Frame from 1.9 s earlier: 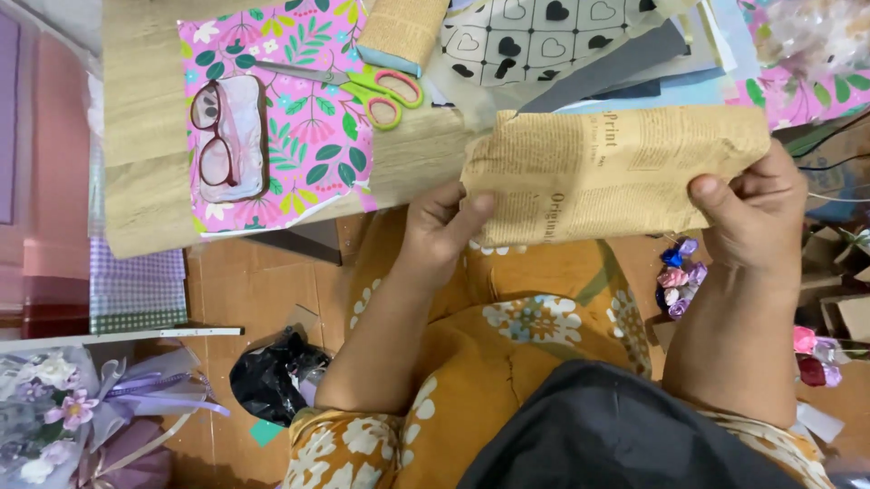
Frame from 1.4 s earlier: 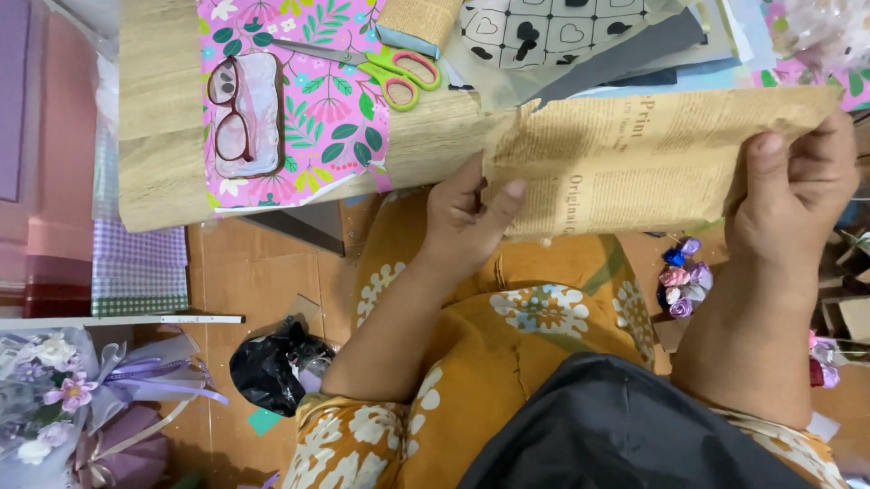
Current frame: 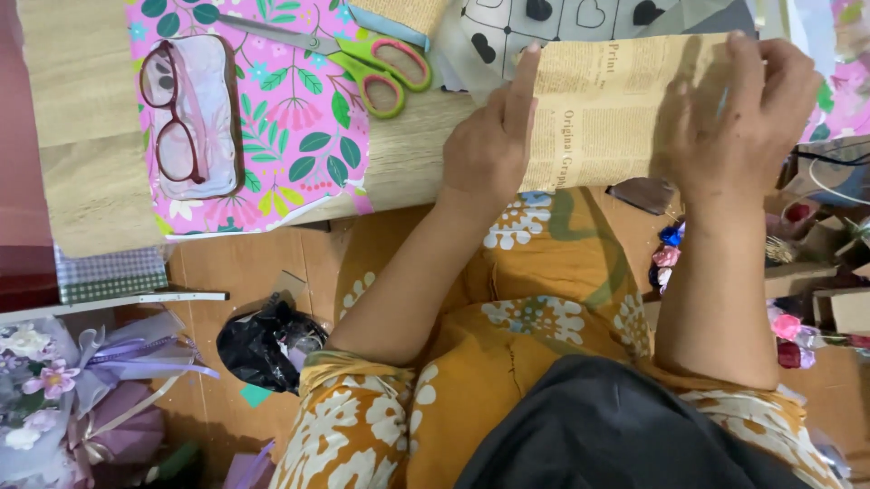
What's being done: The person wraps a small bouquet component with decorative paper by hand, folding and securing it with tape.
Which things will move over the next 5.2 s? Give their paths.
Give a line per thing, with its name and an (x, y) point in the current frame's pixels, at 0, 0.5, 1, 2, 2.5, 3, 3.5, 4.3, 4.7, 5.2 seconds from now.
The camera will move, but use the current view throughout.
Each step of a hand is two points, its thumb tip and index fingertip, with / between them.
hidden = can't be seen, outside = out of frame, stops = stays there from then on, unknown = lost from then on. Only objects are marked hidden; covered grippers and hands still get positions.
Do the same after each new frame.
brown newsprint paper sheet: (628, 111) (623, 117) (621, 118) (622, 118) (620, 119) (619, 117) (619, 113) (616, 109) (615, 111) (609, 113)
left hand: (533, 100)/(532, 62) (537, 103)/(544, 92) (518, 122)/(547, 91) (515, 115)/(543, 90) (514, 122)/(542, 90) (519, 124)/(541, 90) (520, 116)/(540, 93) (518, 126)/(535, 88) (510, 130)/(534, 85) (501, 125)/(533, 88)
right hand: (699, 76)/(734, 37) (593, 131)/(578, 93) (593, 137)/(566, 115) (587, 137)/(559, 116) (585, 135)/(574, 108) (586, 138)/(560, 110) (588, 123)/(567, 127) (581, 126)/(565, 113) (722, 94)/(727, 64) outside

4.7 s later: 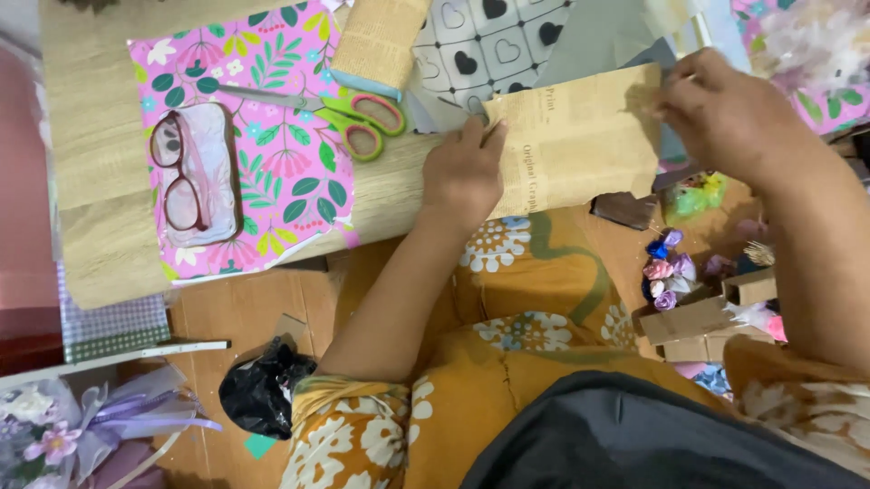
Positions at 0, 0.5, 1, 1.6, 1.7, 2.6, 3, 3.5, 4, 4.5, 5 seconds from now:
brown newsprint paper sheet: (574, 140) (567, 141) (568, 141) (596, 148) (611, 151) (614, 151) (602, 153) (592, 149) (608, 133) (624, 122) (630, 124)
left hand: (484, 163)/(501, 123) (475, 160)/(498, 126) (472, 162)/(499, 124) (503, 161)/(520, 137) (508, 169)/(521, 145) (597, 239)/(581, 168) (592, 225)/(565, 168) (604, 233)/(596, 195) (600, 230)/(602, 197) (574, 226)/(543, 173) (586, 222)/(547, 164)
right hand: (661, 118)/(661, 93) (854, 40)/(866, 41) (848, 26)/outside (665, 144)/(705, 121) (667, 150)/(728, 105) (621, 232)/(622, 223) (617, 241)/(621, 250) (620, 246)/(626, 250) (632, 241)/(640, 239) (638, 234)/(645, 233) (646, 236)/(655, 237)

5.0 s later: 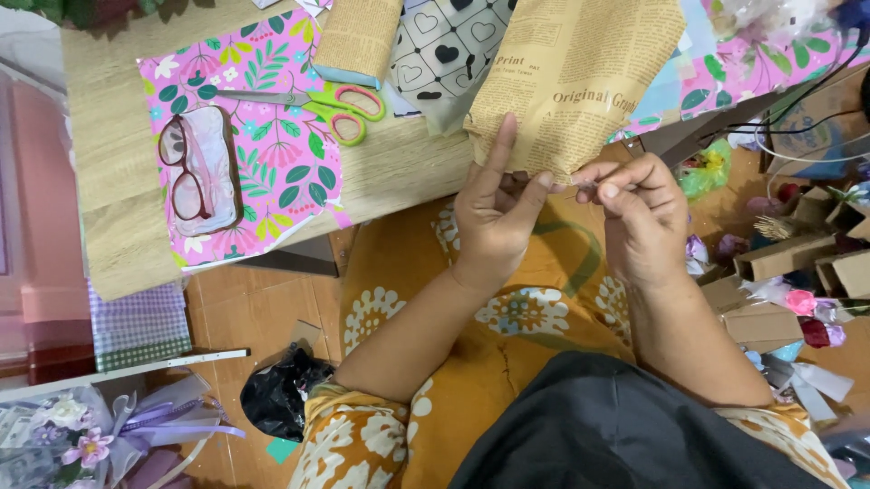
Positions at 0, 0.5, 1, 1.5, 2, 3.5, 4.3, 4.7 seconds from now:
brown newsprint paper sheet: (571, 82) (516, 92) (508, 154) (541, 135) outside (529, 14) (505, 28) outside
heart-patterned translucent sheet: (442, 48) (442, 48) (442, 48) (442, 48) (442, 48) (403, 32) (499, 57) (499, 57)
left hand: (545, 179)/(501, 127) (486, 153)/(427, 100) (432, 185)/(420, 124) (406, 175)/(398, 128) (450, 128)/(415, 68) (477, 141)/(473, 123) (464, 155)/(485, 86) (500, 118)/(485, 69)
right hand: (602, 188)/(612, 189) (661, 171)/(670, 175) outside/(822, 10) (782, 19)/(738, 35) (657, 19)/(665, 36) outside/(648, 13) (600, 36)/(620, 32) (551, 43)/outside

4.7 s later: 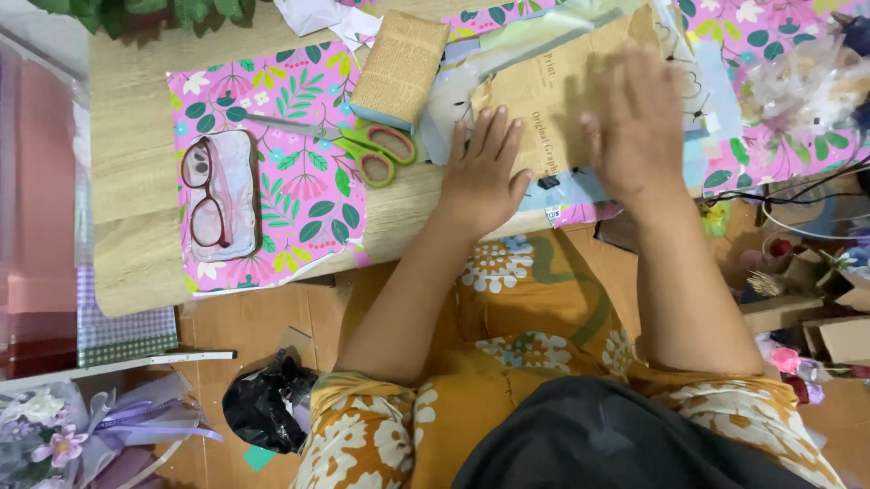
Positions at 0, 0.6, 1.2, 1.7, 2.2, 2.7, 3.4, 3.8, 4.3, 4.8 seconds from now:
brown newsprint paper sheet: (564, 98) (558, 103) (553, 102) (569, 98) (558, 113) (565, 99) (610, 171) stops
blue block wrapped in newsprint paper: (398, 69) (398, 69) (398, 69) (398, 69) (398, 69) (403, 57) (526, 131) (609, 205) (765, 363) (625, 302)
left hand: (528, 171)/(518, 122) (528, 174)/(517, 125) (530, 179)/(517, 129) (560, 155)/(561, 96) (552, 148)/(516, 93) (417, 104)/(377, 49) (447, 178)/(494, 163) (576, 280)/(555, 183) (687, 432)/(645, 276) (581, 328)/(533, 249)
right hand: (592, 113)/(594, 66) (593, 116)/(605, 80) (537, 121)/(557, 78) (584, 96)/(607, 50) (586, 98)/(610, 48) (622, 72)/(644, 43) (731, 124)/(712, 116) (673, 346)/(707, 189) (763, 347)/outside (717, 377)/(804, 348)

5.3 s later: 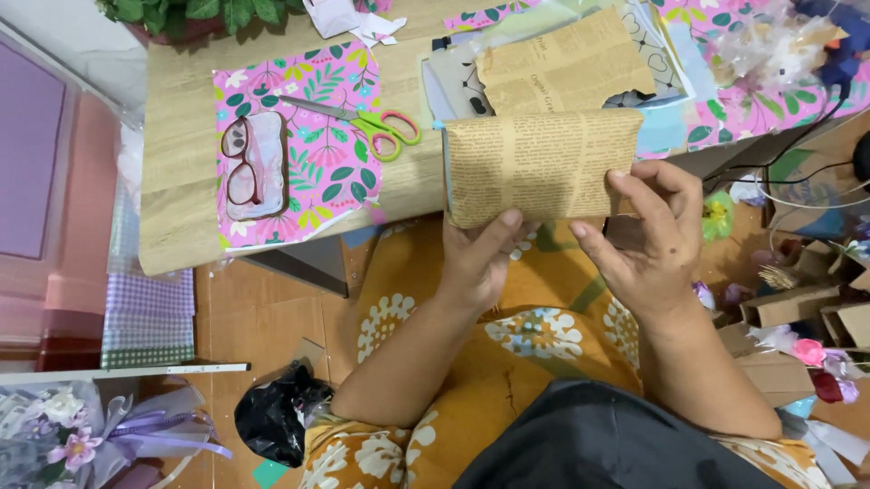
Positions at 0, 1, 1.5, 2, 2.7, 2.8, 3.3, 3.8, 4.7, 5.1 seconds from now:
blue block wrapped in newsprint paper: (541, 166) (574, 178) (583, 173) (582, 189) (574, 187) (574, 183) (575, 166) (563, 152) (560, 149) (557, 143)
left hand: (513, 215)/(498, 177) (504, 213)/(516, 177) (514, 225)/(529, 181) (507, 219)/(517, 191) (544, 209)/(546, 176) (544, 208)/(543, 171) (548, 205)/(537, 163) (530, 191)/(516, 154) (530, 197)/(504, 153) (532, 207)/(495, 162)
right hand: (579, 221)/(621, 174) (542, 232)/(581, 207) (543, 240)/(570, 213) (565, 227)/(577, 233) (557, 226)/(564, 238) (555, 222)/(563, 224) (569, 215)/(570, 227) (564, 232)/(568, 236) (568, 236)/(577, 236) (562, 242)/(569, 240)

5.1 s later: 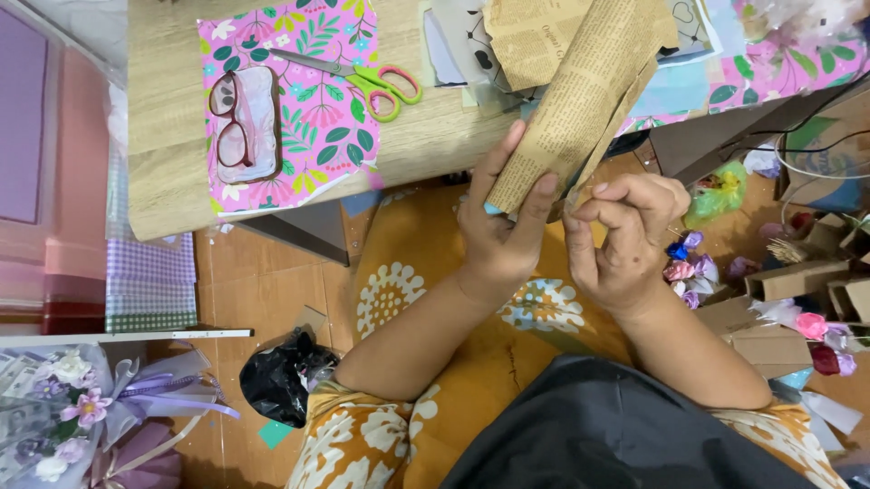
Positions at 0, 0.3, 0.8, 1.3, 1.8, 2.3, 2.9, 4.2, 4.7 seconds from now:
blue block wrapped in newsprint paper: (576, 106) (574, 102) (547, 95) (520, 79) (544, 76) (582, 78) (555, 89) (541, 161) (544, 154)
left hand: (545, 178)/(505, 128) (544, 183)/(507, 132) (516, 159)/(476, 113) (467, 130)/(450, 99) (494, 127)/(478, 96) (532, 131)/(512, 97) (512, 159)/(495, 112) (560, 194)/(521, 105) (560, 186)/(526, 109)
right hand: (575, 217)/(582, 214) (568, 223)/(579, 218) (545, 253)/(550, 247) outside (825, 15)/outside (580, 184)/(610, 127) (555, 192)/(566, 182) (573, 184)/(565, 185) (577, 171)/(579, 162)

